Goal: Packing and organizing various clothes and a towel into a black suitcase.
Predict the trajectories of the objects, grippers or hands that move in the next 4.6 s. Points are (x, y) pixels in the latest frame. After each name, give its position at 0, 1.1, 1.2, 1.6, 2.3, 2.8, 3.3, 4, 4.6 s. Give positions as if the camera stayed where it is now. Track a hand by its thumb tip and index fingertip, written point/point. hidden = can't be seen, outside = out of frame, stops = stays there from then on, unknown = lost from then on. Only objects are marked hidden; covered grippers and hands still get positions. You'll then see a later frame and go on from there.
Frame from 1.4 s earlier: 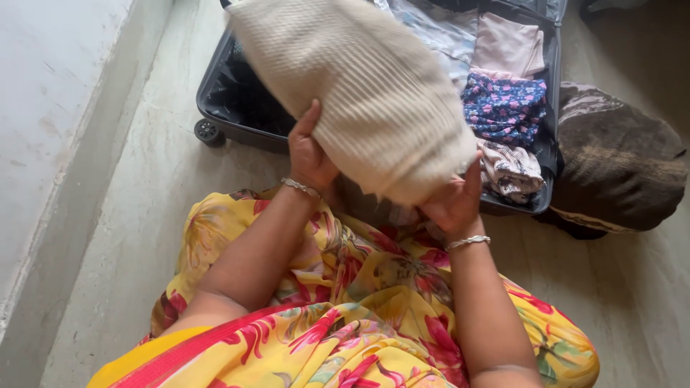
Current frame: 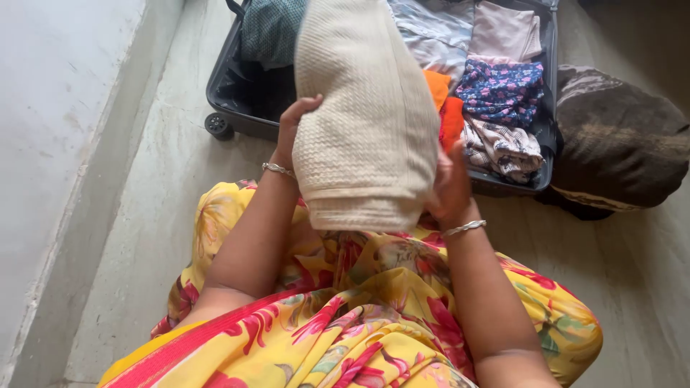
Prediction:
cream waffle-knit towel: (361, 119) (252, 107) stops
stack of folded orange and red clothes: (442, 106) (442, 106) (442, 106) (387, 105) (393, 95) (377, 117) (427, 201) (536, 206) (596, 263)
left hand: (312, 98)/(336, 94) (329, 114)/(319, 82) (338, 111)/(333, 83) (345, 113)/(335, 87) (368, 115)/(373, 107) (318, 127)/(360, 114) (371, 157)/(410, 161) (470, 186)/(494, 178) (541, 234)/(556, 197)
right hand: (464, 141)/(410, 124) (313, 155)/(311, 135) (347, 135)/(346, 124) (368, 159)/(376, 98) (407, 95)/(412, 69) (360, 143)/(375, 100) (492, 174)/(469, 151) (611, 229)/(601, 208) (654, 282)/(681, 269)

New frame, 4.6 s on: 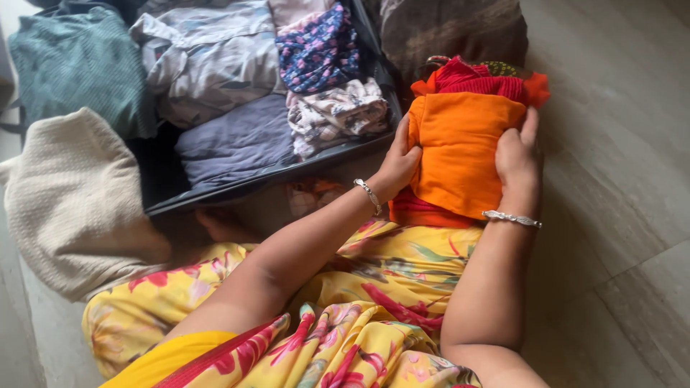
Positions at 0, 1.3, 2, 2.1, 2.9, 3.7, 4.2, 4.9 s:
grey-purple garment: (237, 143) (237, 143) (254, 139) (256, 140) (249, 144) (257, 143) (253, 138) (252, 141)
left hand: (418, 149)/(412, 111) (378, 182)/(384, 168) (298, 153)/(288, 141) (298, 154)/(289, 145) (266, 133)/(252, 114) (281, 144)/(278, 134) (261, 142)/(248, 122) (254, 137)/(246, 114)
right hand: (512, 133)/(530, 107) (373, 150)/(377, 128) (294, 162)/(291, 153) (293, 163)/(290, 153) (289, 166)/(286, 148) (289, 164)/(290, 158) (290, 167)/(294, 163) (291, 168)/(294, 163)

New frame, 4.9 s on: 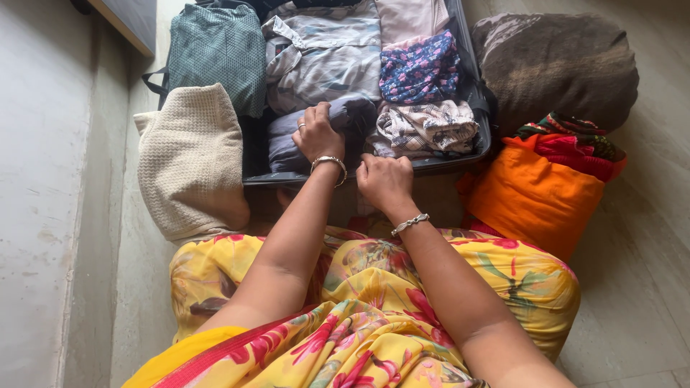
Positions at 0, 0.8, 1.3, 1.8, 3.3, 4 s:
grey-purple garment: (320, 133) (342, 112) (307, 111) (315, 114) (326, 107) (295, 130)
left hand: (329, 130)/(327, 106) (325, 112)/(315, 97) (281, 111)/(288, 113) (304, 130)/(316, 127) (266, 139)/(273, 115) (261, 153)/(243, 119)
right hand: (362, 165)/(365, 161) (344, 150)/(368, 115) (340, 126)/(345, 114) (331, 128)/(336, 110) (367, 105)/(363, 78) (334, 112)/(315, 81)

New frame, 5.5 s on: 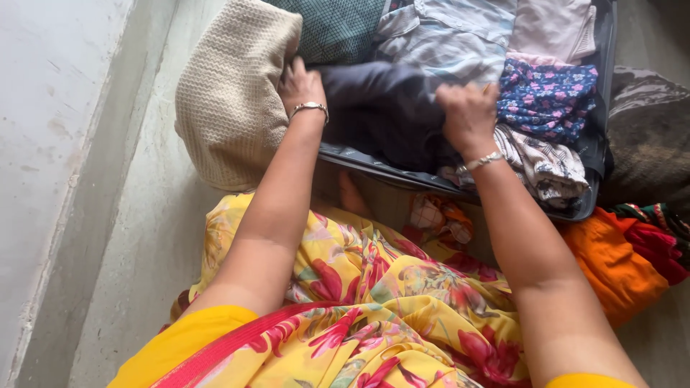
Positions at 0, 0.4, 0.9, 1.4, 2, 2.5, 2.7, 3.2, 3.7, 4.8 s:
grey-purple garment: (379, 108) (375, 119) (375, 111) (375, 99) (377, 96) (392, 106) (389, 111) (386, 117) (390, 115) (423, 128)
left hand: (308, 81)/(305, 73) (320, 91)/(322, 81) (334, 113)/(314, 69) (293, 55)/(281, 53) (316, 77)/(315, 62) (313, 75)/(307, 57) (323, 83)/(316, 65) (325, 95)/(316, 79) (366, 134)/(356, 77) (274, 79)/(254, 48)
right hand: (455, 101)/(444, 105) (423, 159)/(417, 144) (398, 150)/(386, 100) (390, 143)/(386, 90) (380, 144)/(376, 103) (409, 153)/(399, 117) (416, 150)/(396, 121) (413, 152)/(392, 121) (398, 166)/(401, 108) (388, 146)/(382, 135)

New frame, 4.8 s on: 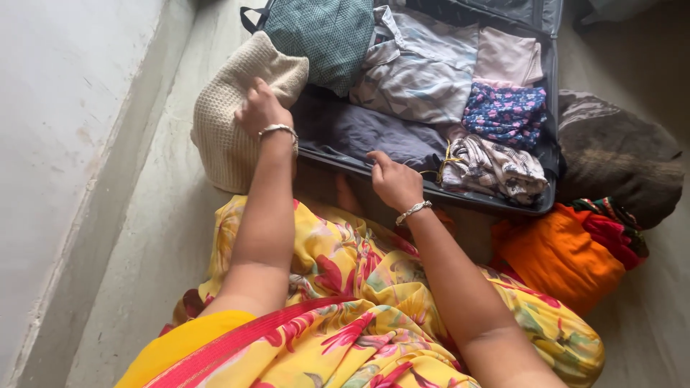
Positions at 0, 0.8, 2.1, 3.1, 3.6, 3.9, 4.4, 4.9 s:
cream waffle-knit towel: (243, 110) (378, 152) (365, 91) (340, 123) (330, 122) (335, 115) (326, 117) (329, 121)
left hand: (272, 103)/(256, 75) (408, 149)/(400, 124) (385, 152)/(374, 128) (310, 99)/(308, 75) (316, 148)/(306, 106) (302, 135)/(300, 97) (288, 131)/(294, 95) (292, 138)/(298, 95)
right hand: (376, 165)/(371, 156) (490, 155)/(453, 126) (452, 100)/(443, 86) (420, 129)/(450, 118) (311, 152)/(333, 118) (313, 148)/(331, 110) (315, 151)/(338, 112) (321, 158)/(340, 118)

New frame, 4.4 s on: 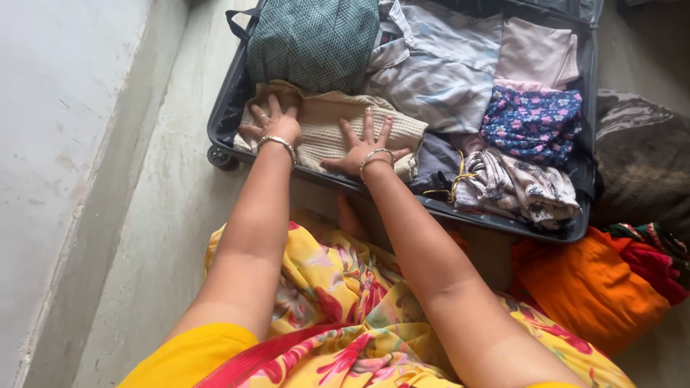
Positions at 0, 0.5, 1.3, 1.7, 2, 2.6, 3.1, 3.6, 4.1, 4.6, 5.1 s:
cream waffle-knit towel: (331, 129) (335, 135) (345, 150) (357, 205) stops
stack of folded orange and red clothes: (598, 283) (598, 283) (598, 283) (598, 283) (598, 283) (598, 283) (598, 283) (598, 283) (598, 283) (573, 320) (569, 300)
left hand: (290, 141)/(296, 100) (295, 150)/(301, 101) (358, 189)/(371, 131) (381, 190)/(375, 183) (433, 218)/(423, 213) (409, 214)/(395, 213) (419, 236)/(403, 236) (430, 238)/(412, 234) (549, 350)/(551, 311) (579, 361)/(570, 336) (605, 364)/(627, 335)
right hand: (321, 166)/(344, 120) (327, 172)/(346, 125) (370, 189)/(379, 145) (416, 219)/(395, 210) (465, 240)/(456, 225) (452, 276)/(458, 247) (453, 292)/(449, 257) (478, 298)/(482, 258) (570, 334)/(591, 302) (596, 355)/(635, 329) (646, 365)/(663, 330)

